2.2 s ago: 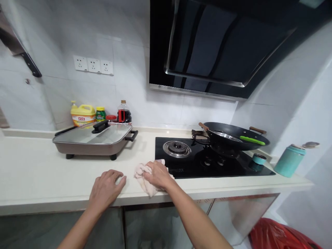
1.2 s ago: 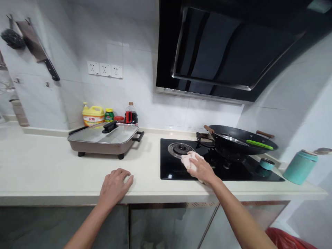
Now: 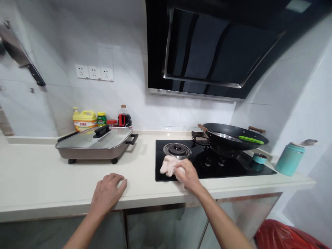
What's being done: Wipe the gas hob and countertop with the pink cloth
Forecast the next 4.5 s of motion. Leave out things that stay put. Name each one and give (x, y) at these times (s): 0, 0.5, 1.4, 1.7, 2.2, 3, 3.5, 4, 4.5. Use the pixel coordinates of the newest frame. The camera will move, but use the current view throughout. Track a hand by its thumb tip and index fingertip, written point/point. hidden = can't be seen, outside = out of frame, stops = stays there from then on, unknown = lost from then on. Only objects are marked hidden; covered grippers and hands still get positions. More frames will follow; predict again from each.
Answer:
pink cloth: (171, 167) (195, 151) (160, 169) (167, 168) (227, 175) (213, 162) (195, 173) (187, 178) (249, 178)
right hand: (176, 168)/(175, 168) (190, 152)/(192, 150) (156, 182)/(157, 176) (168, 178)/(169, 173) (227, 172)/(228, 171) (213, 158)/(213, 160) (195, 179)/(196, 166) (188, 184)/(186, 174) (244, 172)/(250, 169)

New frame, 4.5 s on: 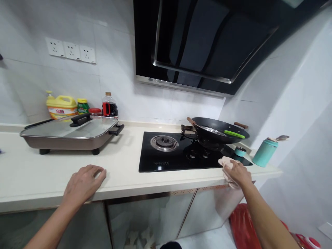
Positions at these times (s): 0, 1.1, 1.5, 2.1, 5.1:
pink cloth: (229, 169) (164, 172) (171, 176) (114, 191) (176, 185)
left hand: (104, 171)/(103, 173) (103, 173)/(103, 174) (104, 173)/(104, 175) (104, 173)/(104, 175) (180, 199)/(190, 181)
right hand: (225, 164)/(230, 161) (168, 159)/(167, 161) (183, 162)/(183, 156) (114, 202)/(112, 184) (190, 195)/(183, 192)

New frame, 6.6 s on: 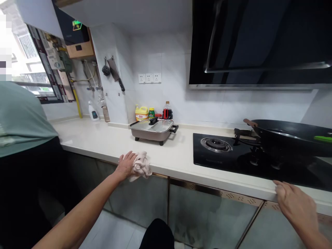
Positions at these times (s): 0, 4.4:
pink cloth: (140, 166) (196, 135)
left hand: (137, 170)/(138, 157) (202, 133)/(199, 131)
right hand: (279, 188)/(272, 182) (270, 178)/(274, 177)

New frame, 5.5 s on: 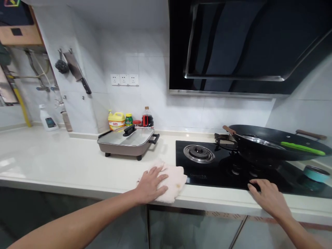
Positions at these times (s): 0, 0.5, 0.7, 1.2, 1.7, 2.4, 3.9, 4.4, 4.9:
pink cloth: (169, 183) (167, 163) (179, 158) (184, 142) (214, 147) (220, 155) (197, 166) (220, 157) (237, 155)
left hand: (165, 187)/(167, 176) (169, 161)/(168, 159) (180, 154)/(179, 153) (189, 139)/(185, 137) (223, 148)/(219, 144) (232, 161)/(228, 157) (204, 171)/(200, 162) (231, 159)/(227, 155) (255, 164)/(245, 152)

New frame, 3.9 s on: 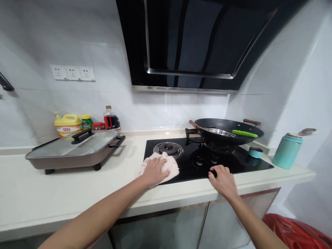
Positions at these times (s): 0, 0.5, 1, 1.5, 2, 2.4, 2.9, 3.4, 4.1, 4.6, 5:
pink cloth: (164, 167) (187, 153) (202, 148) (196, 149) (185, 158) (179, 172) (133, 187) (126, 195) (114, 205) (183, 181) (135, 188)
left hand: (170, 171)/(167, 161) (196, 153)/(194, 150) (215, 154)/(209, 144) (204, 153)/(201, 149) (195, 160)/(193, 152) (186, 179)/(185, 166) (138, 190)/(138, 179) (127, 193)/(128, 175) (81, 188)/(82, 190) (83, 191)/(84, 192) (83, 190)/(84, 191)
right hand: (211, 172)/(211, 171) (211, 172)/(210, 171) (211, 172)/(210, 170) (213, 172)/(211, 171) (214, 171)/(213, 170) (214, 172)/(213, 170) (214, 173)/(214, 171) (140, 186)/(140, 175) (120, 220)/(123, 201) (185, 183)/(191, 175) (135, 195)/(140, 181)

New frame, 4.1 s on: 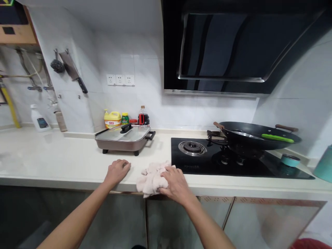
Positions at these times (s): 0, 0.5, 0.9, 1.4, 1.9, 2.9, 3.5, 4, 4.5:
pink cloth: (154, 179) (208, 173) (169, 170) (169, 176) (252, 170) (199, 167) (258, 166) (232, 152) (207, 152)
right hand: (158, 191)/(160, 178) (210, 175)/(215, 170) (169, 175)/(171, 166) (172, 182)/(174, 173) (258, 174)/(264, 174) (200, 168)/(203, 166) (254, 162)/(262, 164) (230, 151)/(235, 154) (203, 155)/(205, 151)

